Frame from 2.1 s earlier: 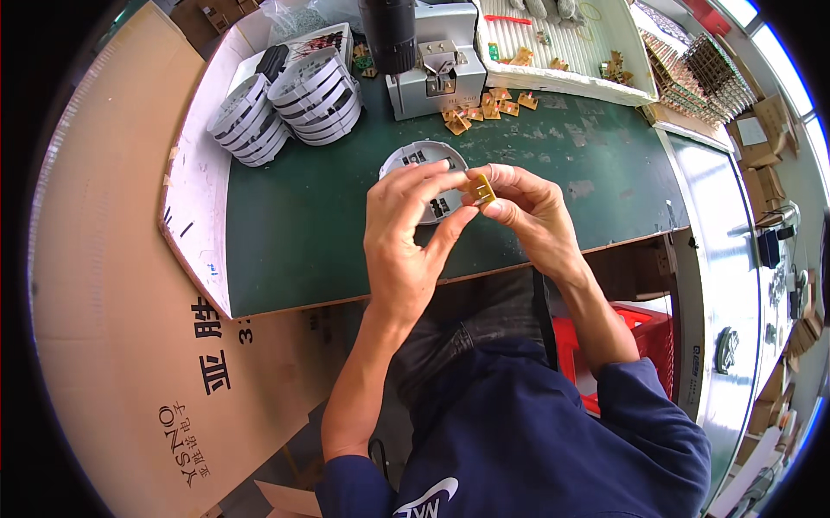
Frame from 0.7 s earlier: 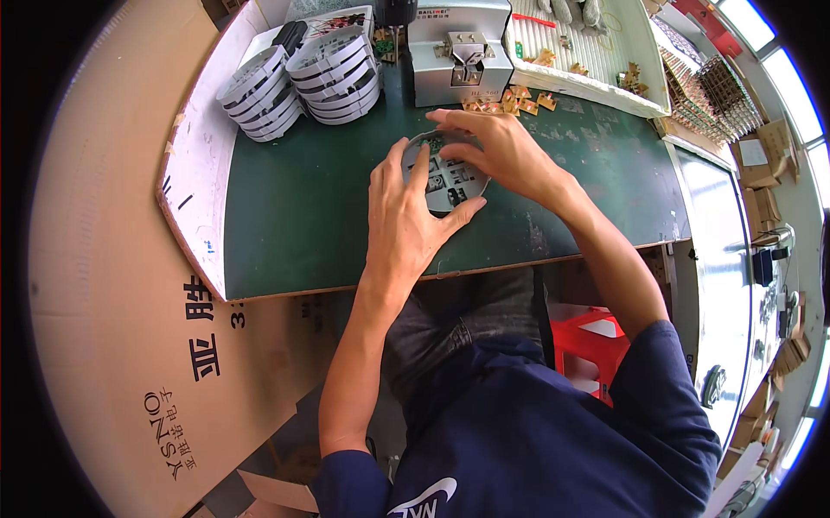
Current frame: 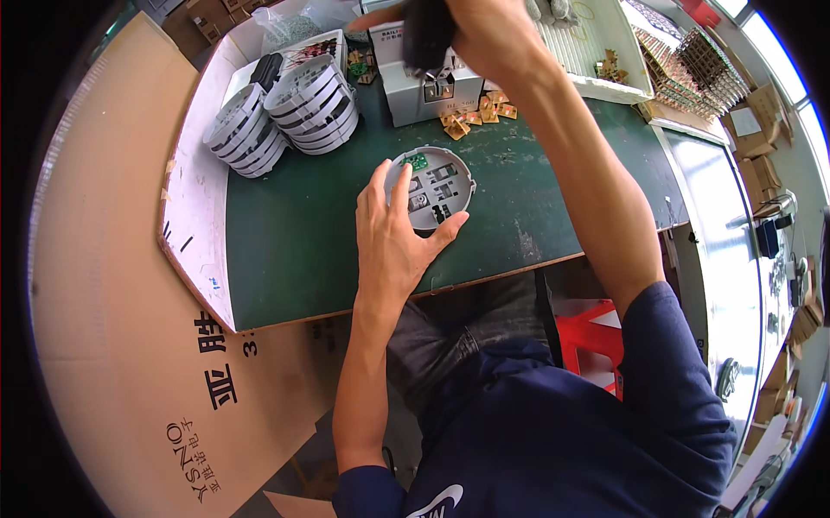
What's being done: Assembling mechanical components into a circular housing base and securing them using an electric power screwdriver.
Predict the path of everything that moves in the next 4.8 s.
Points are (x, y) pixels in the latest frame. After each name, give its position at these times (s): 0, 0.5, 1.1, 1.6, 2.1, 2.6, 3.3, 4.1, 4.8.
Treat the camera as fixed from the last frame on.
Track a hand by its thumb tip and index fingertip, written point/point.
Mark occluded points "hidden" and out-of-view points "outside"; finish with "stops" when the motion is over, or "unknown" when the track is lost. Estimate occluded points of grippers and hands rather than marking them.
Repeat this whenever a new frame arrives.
black electric screwdriver: (428, 28) (433, 32) (433, 41) (414, 52) (402, 66) (395, 57) (322, 10) stops
round gray housing base: (429, 188) (428, 186) (429, 186) (430, 186) (427, 188) (422, 188) (442, 194) (719, 195) (734, 277)
round gray housing base: (301, 82) (301, 82) (301, 82) (301, 82) (301, 82) (301, 82) (306, 83) (369, 196) (426, 198)
left hand: (464, 216)/(405, 169) (463, 218)/(404, 170) (466, 217)/(406, 169) (463, 217)/(406, 167) (464, 217)/(407, 167) (459, 214)/(405, 166) (316, 117)/(309, 58) (393, 242)/(359, 153) (454, 251)/(405, 151)
right hand: outside outside outside (361, 61)/(381, 57) (352, 69)/(366, 50) (348, 67)/(361, 52) (443, 241)/(423, 200) (704, 190)/(711, 175) (529, 162)/(507, 148)

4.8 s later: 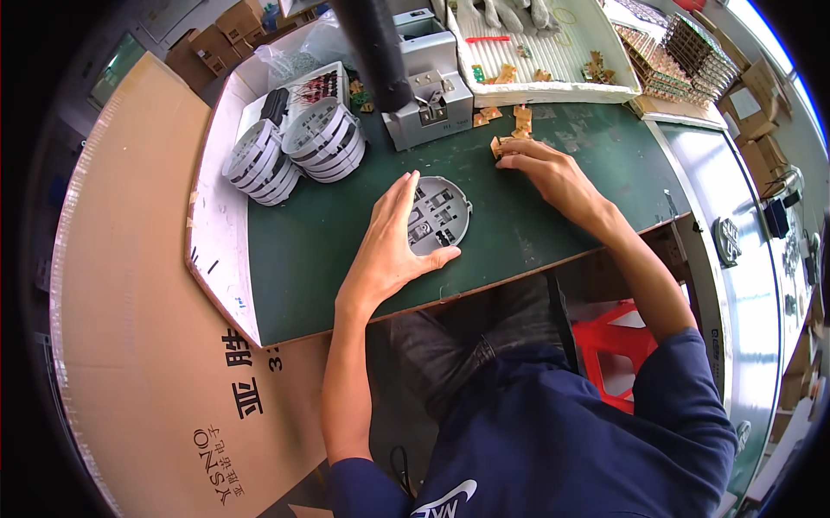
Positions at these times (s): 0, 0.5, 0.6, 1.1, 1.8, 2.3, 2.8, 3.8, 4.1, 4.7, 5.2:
black electric screwdriver: (371, 45) (371, 45) (371, 45) (371, 45) (371, 45) (371, 45) (371, 45) (371, 45) (371, 45) (415, 56) (422, 54)
round gray housing base: (431, 215) (430, 220) (403, 229) (390, 237) (430, 224) (444, 222) stops
small green and tan circuit board: (498, 148) (540, 160) (533, 170) (529, 188) (497, 194) (489, 213) (475, 219) (431, 193) stops
left hand: (460, 262)/(408, 173) (428, 241)/(420, 182) (348, 228)/(409, 185) (327, 235)/(396, 192) (418, 242)/(428, 201) (491, 240)/(461, 200) (479, 242)/(460, 188) (476, 242)/(419, 192) (475, 244)/(416, 200) (475, 246)/(423, 196) (475, 248)/(423, 197)
right hand: (526, 172)/(503, 161) (543, 174)/(533, 150) (539, 180)/(529, 158) (537, 199)/(526, 171) (502, 210)/(488, 186) (492, 228)/(479, 199) (486, 225)/(463, 216) (444, 200)/(425, 180) (442, 167)/(434, 133) outside (379, 6)/(393, 7)

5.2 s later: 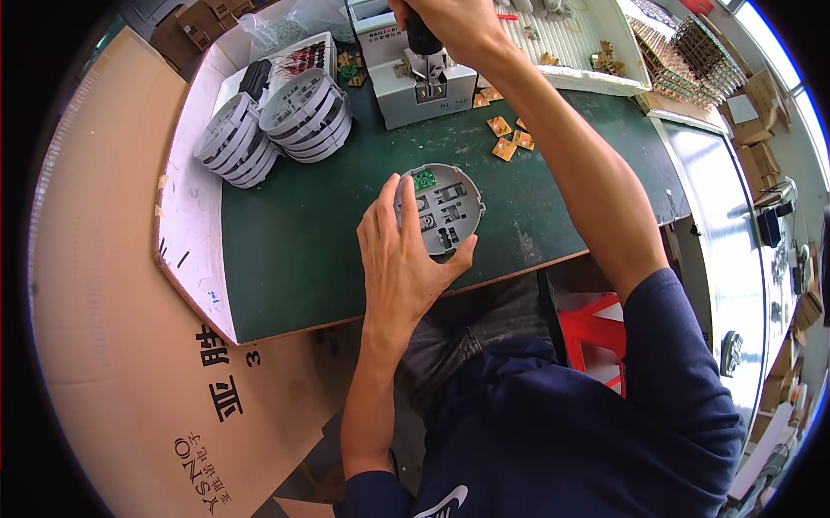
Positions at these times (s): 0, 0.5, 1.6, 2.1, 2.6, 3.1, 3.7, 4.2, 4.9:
black electric screwdriver: (421, 26) (418, 62) (395, 75) (394, 25) (316, 15) stops
round gray housing base: (438, 208) (438, 209) (439, 209) (428, 221) (666, 153) (734, 240) stops
round gray housing base: (297, 101) (297, 101) (297, 101) (297, 101) (297, 101) (297, 109) (396, 222) (412, 219) (413, 219)
small green and tan circuit board: (523, 140) (523, 140) (523, 140) (523, 140) (523, 140) (523, 140) (533, 141) (545, 157) (537, 163)
left hand: (468, 239)/(413, 183) (464, 238)/(409, 181) (469, 235)/(412, 181) (464, 238)/(389, 174) (358, 126)/(316, 68) (306, 142)/(305, 80) (429, 252)/(383, 168) (422, 279)/(393, 169) (420, 262)/(403, 165)
right hand: outside (365, 64)/(378, 49) (347, 102)/(360, 71) (379, 104)/(376, 57) (670, 146)/(663, 129) (669, 161)/(661, 135) (526, 157)/(524, 135) (543, 164)/(541, 139) (536, 173)/(539, 148)

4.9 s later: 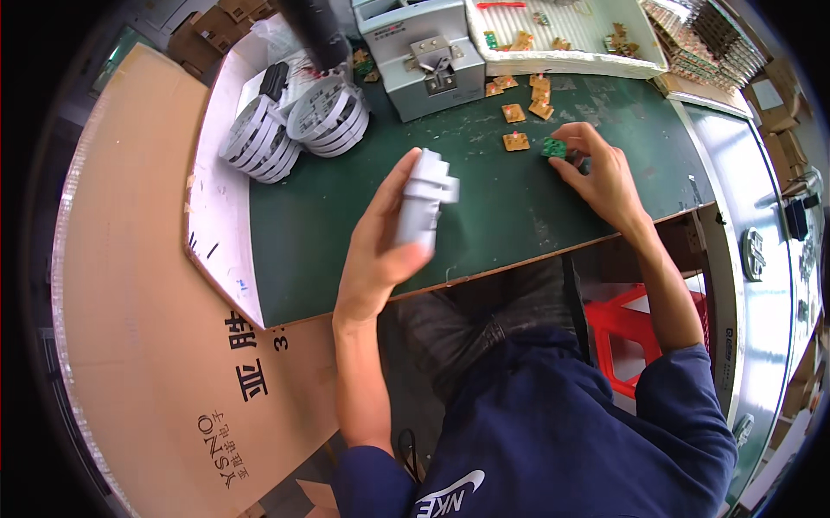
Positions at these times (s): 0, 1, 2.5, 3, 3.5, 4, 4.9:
round gray housing base: (423, 205) (439, 207) (448, 198) (448, 198) (448, 198) (448, 198) (459, 198)
small green and tan circuit board: (554, 148) (504, 152) (463, 198) (464, 196) (469, 198) (467, 198) (430, 171)
left hand: (428, 246)/(418, 154) (478, 236)/(435, 163) (468, 209)/(449, 198) (467, 207)/(450, 202) (471, 207)/(454, 205) (471, 207)/(454, 200) (493, 223)/(421, 165)
right hand: (556, 159)/(558, 133) (517, 168)/(504, 141) (478, 215)/(463, 177) (477, 211)/(466, 172) (484, 214)/(470, 170) (487, 213)/(471, 172) (458, 171)/(441, 150)

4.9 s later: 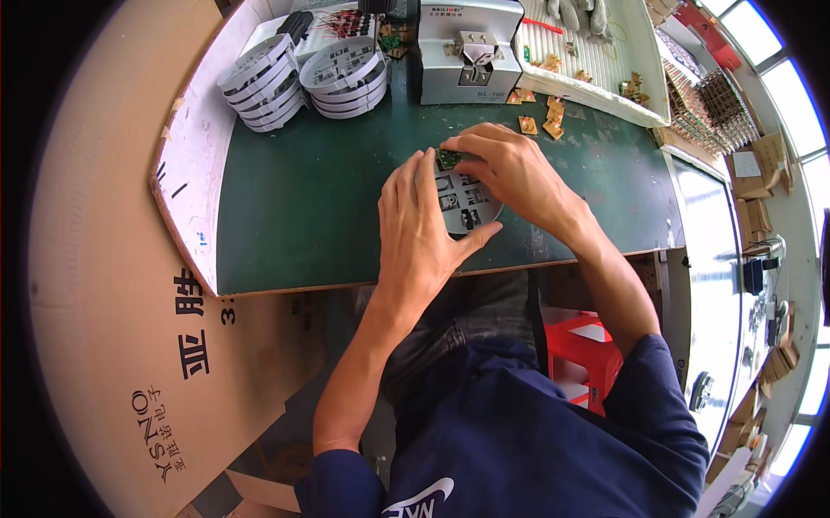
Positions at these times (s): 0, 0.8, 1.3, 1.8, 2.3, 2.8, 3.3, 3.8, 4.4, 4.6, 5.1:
black electric screwdriver: (375, 5) (375, 5) (375, 5) (380, 6) (497, 8) (484, 35) (480, 55) (462, 62) (454, 64) (451, 48) outside
round gray housing base: (462, 193) (462, 189) (471, 187) (468, 187) (466, 187) (469, 183) (476, 180) (476, 179) (476, 175) (479, 178) (556, 198)
small green and tan circuit board: (447, 158) (451, 159) (454, 157) (449, 158) (449, 160) (450, 159) (452, 159) (452, 159) (452, 160) (453, 160) (469, 146)
left hand: (485, 226)/(433, 151) (487, 225)/(438, 163) (491, 222)/(438, 160) (486, 224)/(441, 163) (474, 228)/(439, 163) (475, 229)/(440, 160) (478, 229)/(439, 161) (477, 228)/(440, 162) (478, 227)/(442, 161) (476, 227)/(441, 154) (506, 244)/(432, 132)
right hand: (463, 167)/(452, 142) (473, 171)/(465, 152) outside outside outside outside (458, 29)/outside (438, 33)/(426, 6) (427, 45)/(420, 23) (429, 18)/(429, 24) (539, 140)/(452, 156)

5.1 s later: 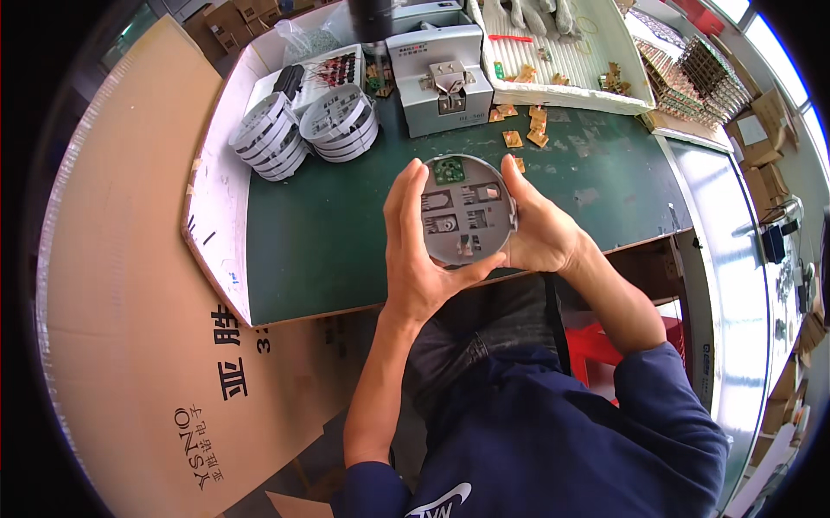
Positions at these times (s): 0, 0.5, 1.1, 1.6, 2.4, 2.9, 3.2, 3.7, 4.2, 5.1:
round gray housing base: (464, 210) (507, 174) (573, 177) (720, 220) (721, 266) stops
round gray housing base: (333, 114) (333, 114) (349, 124) (360, 189) (444, 201) (422, 213) (401, 230) (401, 228) (330, 413) hidden
small green and tan circuit board: (517, 164) (517, 164) (517, 164) (517, 164) (528, 160) (563, 144) (540, 154) (526, 167) (529, 170) (521, 182)
left hand: (500, 254)/(410, 166) (323, 139)/(306, 71) (348, 143)/(344, 89) (362, 238)/(350, 150) (472, 246)/(409, 162) (385, 215)/(411, 171) (341, 219)/(408, 181) (348, 220)/(410, 181) (297, 429)/(319, 383) (316, 209)/(287, 164)
right hand: (512, 152)/(439, 182) (500, 222)/(488, 129) (541, 217)/(552, 137) (704, 226)/(731, 207) (522, 168)/(532, 158) (560, 149)/(547, 132) (543, 159)/(526, 146) (529, 177)/(521, 156) (537, 174)/(528, 155) (525, 193)/(518, 172)

